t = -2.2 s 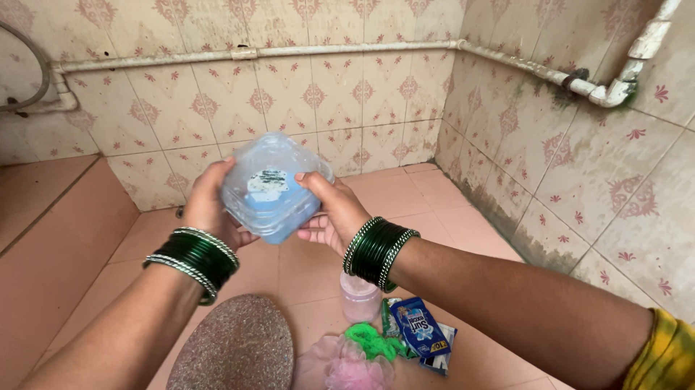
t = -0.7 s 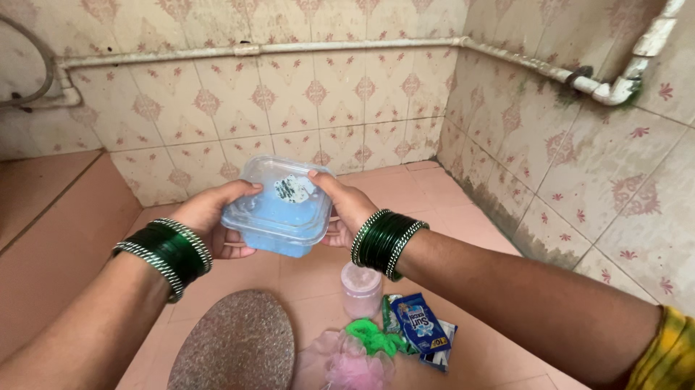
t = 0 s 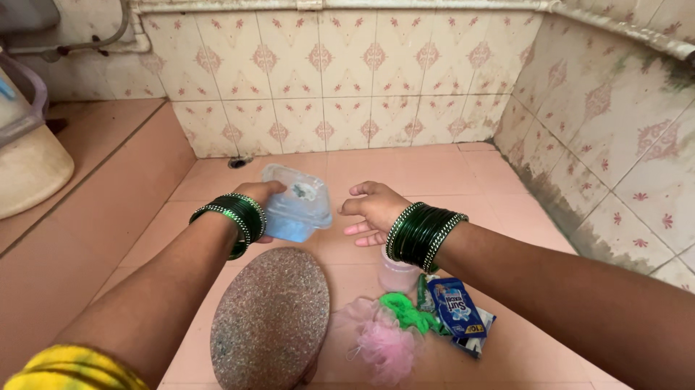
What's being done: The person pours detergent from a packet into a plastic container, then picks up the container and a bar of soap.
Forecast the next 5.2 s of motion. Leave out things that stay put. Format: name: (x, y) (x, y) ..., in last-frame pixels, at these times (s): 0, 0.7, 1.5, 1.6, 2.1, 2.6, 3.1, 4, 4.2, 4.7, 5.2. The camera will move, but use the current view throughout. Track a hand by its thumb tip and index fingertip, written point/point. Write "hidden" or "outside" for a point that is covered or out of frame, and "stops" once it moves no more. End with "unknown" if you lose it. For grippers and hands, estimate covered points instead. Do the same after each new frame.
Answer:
clear plastic container of blue detergent: (293, 203) (303, 260) (279, 273) (278, 271) (278, 257) (279, 259) (278, 255) (273, 254) stops
left hand: (284, 185)/(282, 196) (291, 251)/(287, 264) (309, 292)/(289, 271) (306, 287)/(289, 266) (306, 275)/(291, 249) (303, 274)/(276, 257) (303, 271)/(276, 253) (240, 251)/(225, 235) (184, 264)/(166, 249) (11, 319)/outside outside
right hand: (342, 209)/(351, 193) (333, 258)/(332, 244) (344, 275)/(343, 266) (345, 276)/(344, 268) (343, 283)/(341, 275) (339, 284)/(335, 278) (343, 287)/(341, 280) (269, 228)/(265, 213) (206, 230)/(199, 218) (38, 312)/(53, 289) outside

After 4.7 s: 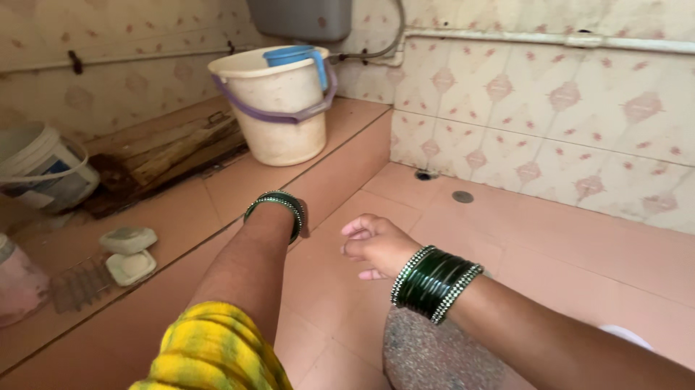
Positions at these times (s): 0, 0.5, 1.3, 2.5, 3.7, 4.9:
metal wire soap rack: (81, 284) (81, 284) (81, 284) (95, 281) (182, 222) hidden
left hand: (306, 242)/(297, 224) (237, 219)/(216, 199) (175, 256)/(129, 241) (160, 266)/(127, 259) (249, 198)/(249, 194) (489, 358)/(485, 356)
right hand: (342, 250)/(344, 236) (232, 226)/(238, 216) (201, 252)/(207, 246) (208, 263)/(214, 257) (304, 258)/(308, 242) (500, 355)/(500, 351)

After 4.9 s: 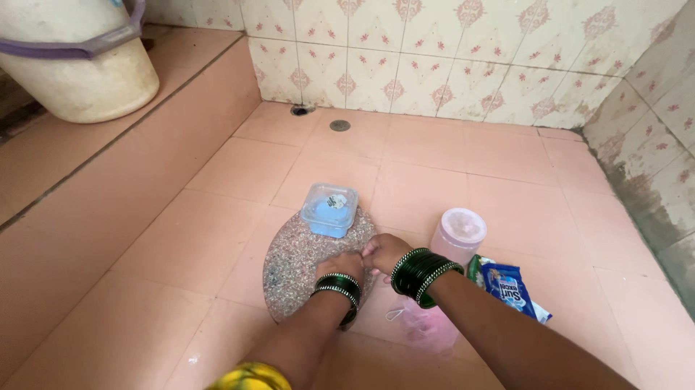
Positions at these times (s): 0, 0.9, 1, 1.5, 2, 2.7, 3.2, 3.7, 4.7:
left hand: (355, 268)/(354, 267) (348, 299)/(335, 249) (350, 298)/(336, 248) (363, 295)/(343, 248) (380, 255)/(369, 233) (480, 212)/(484, 179) (497, 238)/(506, 225) (491, 245)/(501, 238) (489, 267)/(494, 258)
right hand: (362, 263)/(363, 259) (384, 293)/(382, 280) (384, 294)/(382, 283) (381, 292)/(378, 280) (395, 263)/(391, 249) (511, 237)/(497, 216) (519, 275)/(508, 265) (543, 296)/(540, 295) (536, 284)/(529, 281)

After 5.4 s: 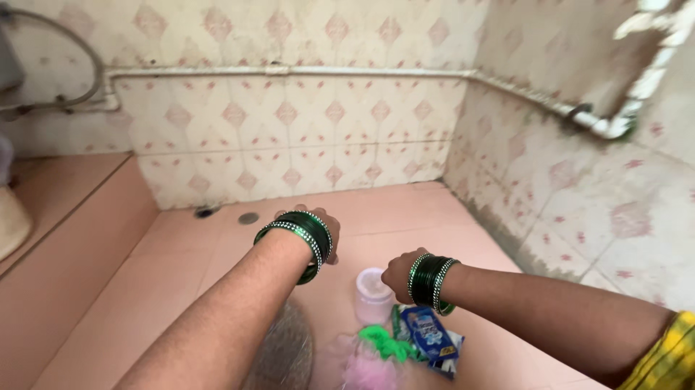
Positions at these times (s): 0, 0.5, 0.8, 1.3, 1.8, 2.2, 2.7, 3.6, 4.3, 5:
blue Surf Excel detergent packet: (428, 331) (428, 331) (428, 331) (428, 331) (427, 327) (419, 322) (413, 313) (410, 313) (412, 316) (417, 299)
left hand: (335, 262)/(328, 236) (424, 254)/(416, 229) (395, 289)/(394, 264) (402, 301)/(407, 289) (408, 324)/(407, 305) (410, 333)/(407, 312) (405, 345)/(405, 326) (401, 369)/(406, 341) (395, 319)/(397, 315) (425, 319)/(429, 319)
right hand: (405, 293)/(400, 285) (454, 277)/(453, 269) (444, 288)/(450, 286) (410, 312)/(408, 294) (425, 345)/(433, 323) (418, 345)/(413, 324) (415, 348)/(416, 333) (414, 347)/(410, 323) (432, 335)/(436, 320) (454, 356)/(432, 335)

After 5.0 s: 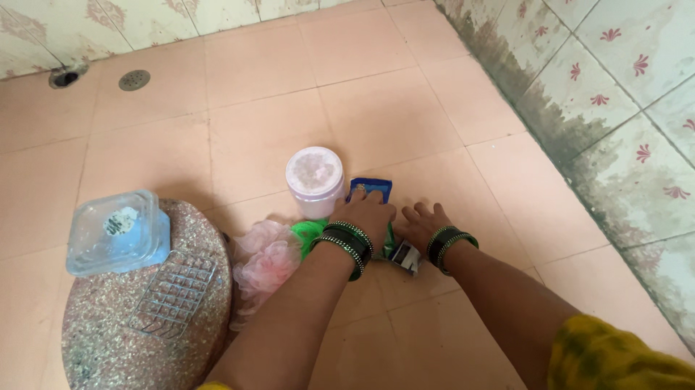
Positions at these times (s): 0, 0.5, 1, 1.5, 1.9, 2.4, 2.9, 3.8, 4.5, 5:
blue Surf Excel detergent packet: (370, 200) (368, 217) (347, 354) stops
Rin soap bar in blue and white wrapper: (406, 256) (402, 266) (304, 276) hidden hidden hidden hidden hidden hidden outside
left hand: (385, 223)/(391, 219) (355, 226)/(369, 209) (265, 165)/(182, 179) (66, 143)/(62, 105) outside outside outside outside (32, 5)/(78, 57) (101, 28)/(120, 36)
right hand: (425, 251)/(399, 226) (429, 267)/(407, 234) (272, 236)/(292, 190) (2, 191)/(115, 54) outside outside outside (19, 197)/outside outside/(166, 123) (76, 2)/(110, 16)

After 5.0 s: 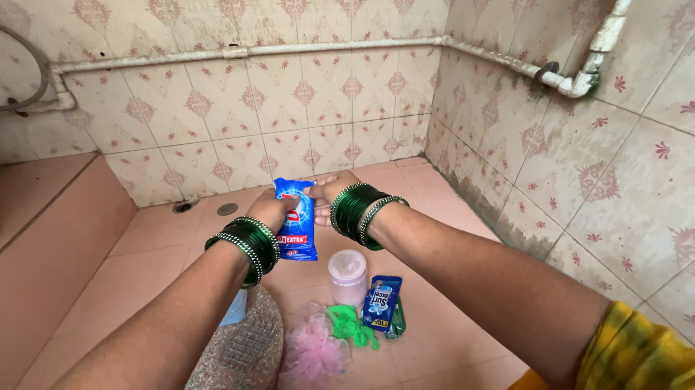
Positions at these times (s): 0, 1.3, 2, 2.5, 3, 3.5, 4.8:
Rin soap bar in blue and white wrapper: (295, 219) (287, 217) (305, 208) (281, 239) (280, 211) (286, 207) (292, 221)
left hand: (298, 195)/(295, 197) (285, 235)/(301, 172) (293, 233)/(288, 190) (305, 255)/(307, 246) (300, 226)/(286, 226) (304, 225)/(285, 225) (295, 252)/(281, 228)
right hand: (304, 190)/(305, 193) (307, 191)/(302, 193) (302, 207)/(300, 194) (304, 223)/(293, 210) (304, 193)/(301, 182) (310, 196)/(312, 190) (311, 212)/(309, 207)

